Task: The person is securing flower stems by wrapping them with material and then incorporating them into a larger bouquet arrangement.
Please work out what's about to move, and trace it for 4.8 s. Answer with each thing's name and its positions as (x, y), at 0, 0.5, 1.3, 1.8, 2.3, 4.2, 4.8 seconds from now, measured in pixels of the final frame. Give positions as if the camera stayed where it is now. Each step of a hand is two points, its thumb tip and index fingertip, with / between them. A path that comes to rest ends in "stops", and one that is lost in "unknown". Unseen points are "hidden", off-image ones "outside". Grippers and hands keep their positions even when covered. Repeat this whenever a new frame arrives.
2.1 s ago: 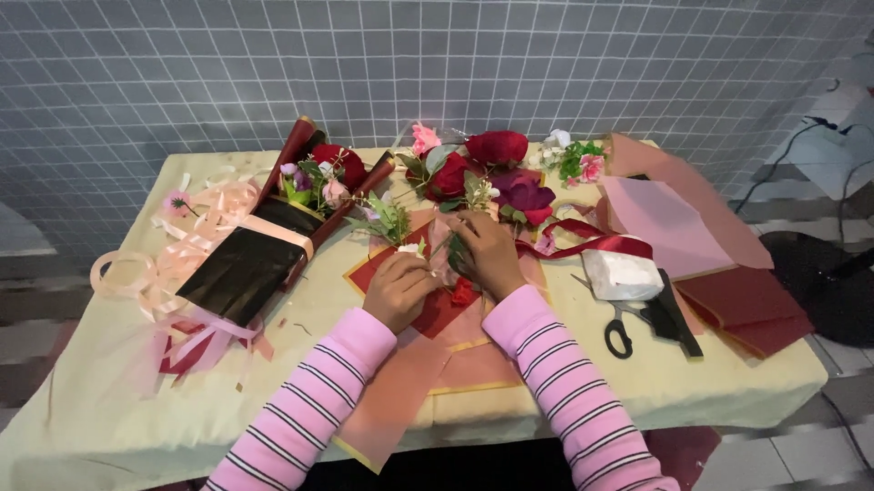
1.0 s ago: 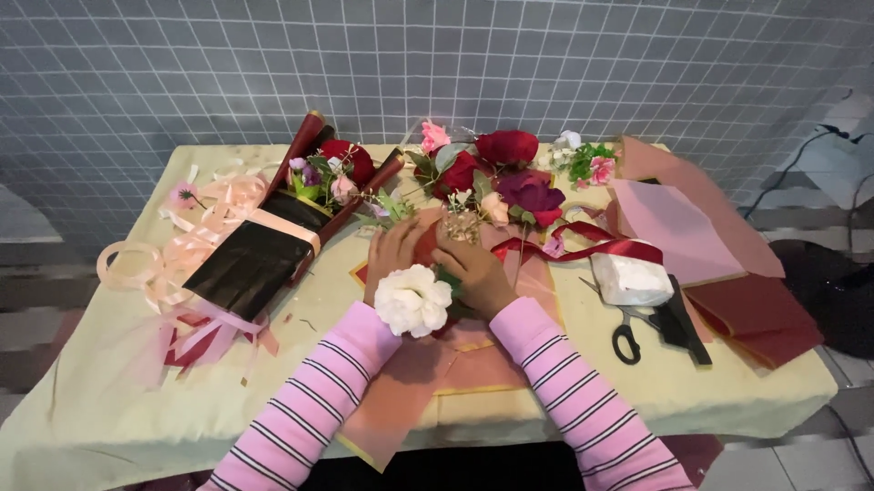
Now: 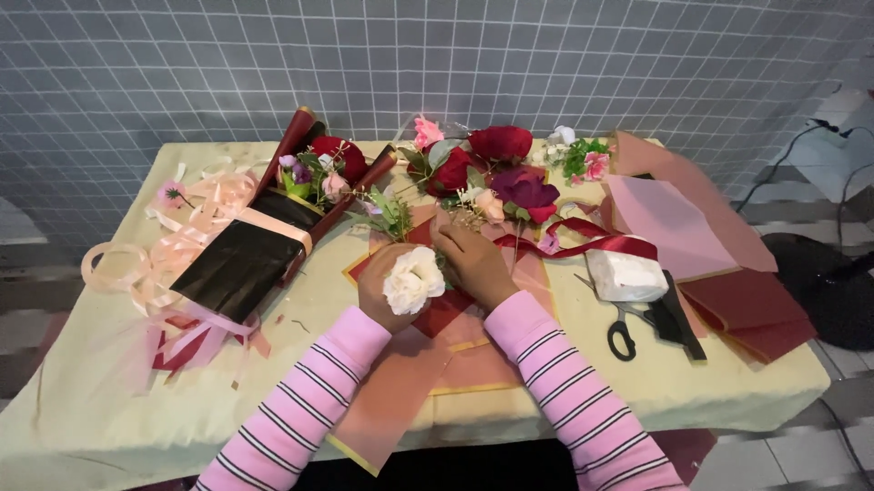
white rose with leafy stem: (415, 280) (425, 279) (448, 231) (408, 315) (420, 313) (385, 283) (405, 277)
left hand: (435, 287)/(422, 257) (424, 286)/(436, 259) (391, 242)/(393, 231) (411, 251)/(420, 225) (441, 283)/(443, 265) (433, 280)/(434, 235) (429, 267)/(418, 236)
right hand: (446, 253)/(434, 240) (442, 244)/(434, 237) (515, 211)/(514, 194) (444, 247)/(442, 239) (443, 248)/(440, 237) (445, 257)/(442, 246) (453, 245)/(447, 235)

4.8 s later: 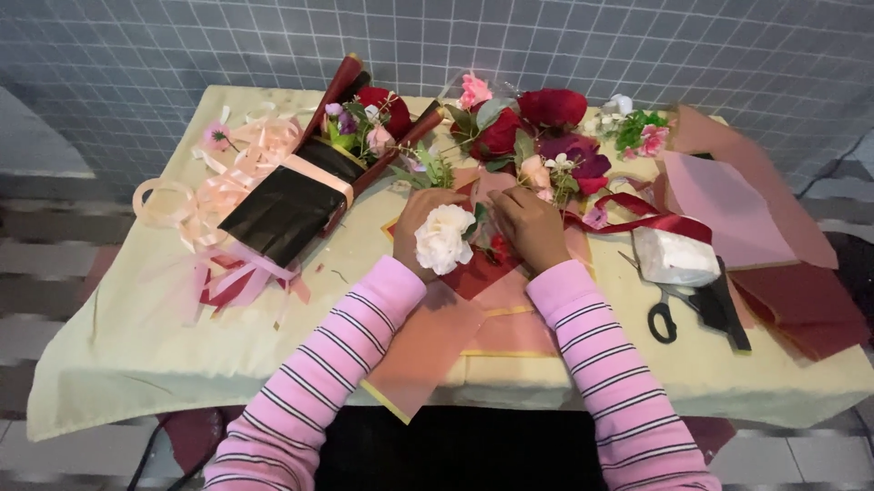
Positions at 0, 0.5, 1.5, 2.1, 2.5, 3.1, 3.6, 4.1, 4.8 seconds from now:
white rose with leafy stem: (445, 237) (453, 239) (464, 280) (473, 270) (476, 278) (482, 245) (481, 177) (432, 256) (462, 251)
left hand: (472, 229)/(463, 196) (475, 230)/(467, 215) (483, 240)/(478, 197) (496, 259)/(498, 240) (499, 262)/(499, 246) (481, 244)/(491, 234) (472, 229)/(432, 171) (483, 238)/(476, 218) (492, 256)/(478, 235)
right hand: (496, 210)/(490, 199) (502, 207)/(495, 196) (469, 233)/(473, 225) (486, 223)/(484, 212) (491, 213)/(492, 204) (515, 207)/(514, 198) (521, 199)/(519, 192) (487, 215)/(485, 209) (498, 205)/(497, 195)

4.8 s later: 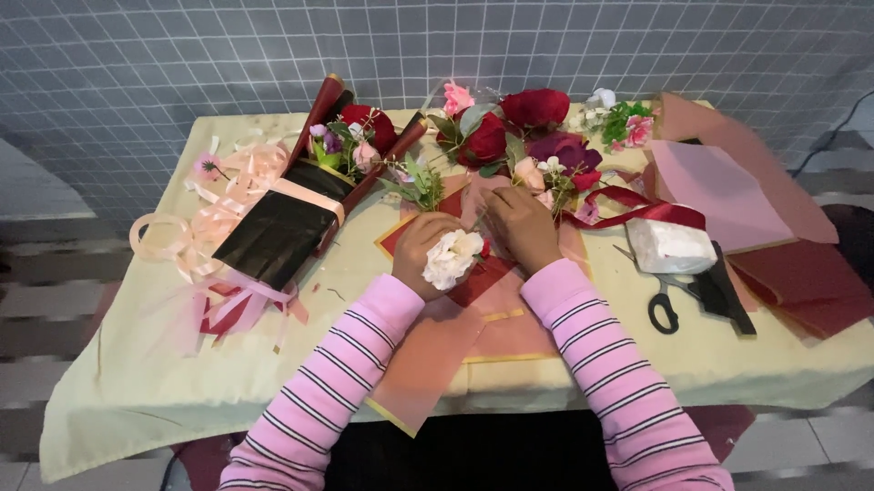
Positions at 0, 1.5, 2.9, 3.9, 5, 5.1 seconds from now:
white rose with leafy stem: (452, 258) (405, 251) (404, 185) (395, 182) (419, 180) (418, 181)
left hand: (478, 260)/(464, 241) (463, 227)/(472, 213) (450, 223)/(442, 211) (441, 215)/(436, 213) stops
right hand: (484, 209)/(483, 199) (467, 226)/(474, 226) (485, 207)/(480, 193) (468, 226)/(468, 217) (453, 225)/(450, 244) (453, 227)/(450, 245)

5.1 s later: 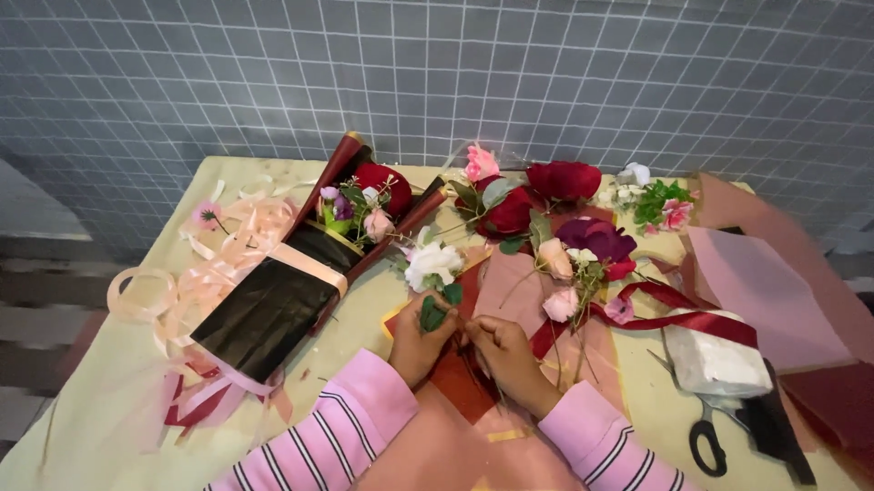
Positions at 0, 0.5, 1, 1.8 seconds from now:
white rose with leafy stem: (434, 269) (444, 259) (535, 232) (496, 254)
green sprig with small lilac bud: (414, 250) (425, 258) (436, 266) (447, 248)
left hand: (457, 311)/(451, 312) (456, 306)/(458, 302) (462, 334)/(436, 338) (444, 315)/(429, 329)
right hand: (469, 323)/(465, 344) (482, 316)/(471, 331) (523, 295)/(521, 322) (501, 316)/(519, 345)

